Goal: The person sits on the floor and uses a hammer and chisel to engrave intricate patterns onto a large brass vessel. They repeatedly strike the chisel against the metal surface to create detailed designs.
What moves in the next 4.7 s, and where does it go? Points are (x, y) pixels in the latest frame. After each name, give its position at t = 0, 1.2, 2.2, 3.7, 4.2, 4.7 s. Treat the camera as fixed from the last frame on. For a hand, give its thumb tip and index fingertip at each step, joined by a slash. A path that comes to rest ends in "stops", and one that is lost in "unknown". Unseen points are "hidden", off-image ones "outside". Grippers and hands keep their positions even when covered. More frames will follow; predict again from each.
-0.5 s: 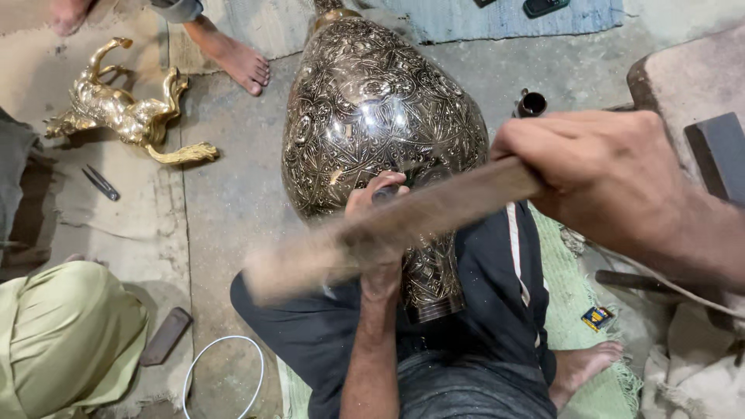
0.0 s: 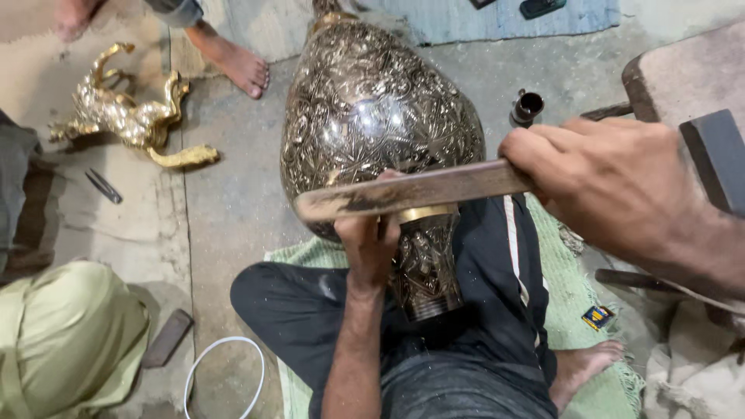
flat wooden mallet stick: (425, 190) (445, 190) (433, 227) (552, 228) (548, 175) (555, 163)
dark metal chisel: hidden hidden (372, 201) (454, 128) (475, 140) (482, 145)
left hand: (397, 195)/(393, 178) (381, 207)/(379, 202) (394, 214)/(376, 194) (447, 154)/(457, 109) (466, 160)/(485, 126) (464, 155)/(486, 134)
right hand: (515, 167)/(527, 157) (536, 218)/(541, 172) (542, 218)/(541, 186) (498, 257)/(507, 251) (546, 236)/(547, 218) (554, 215)/(567, 203)

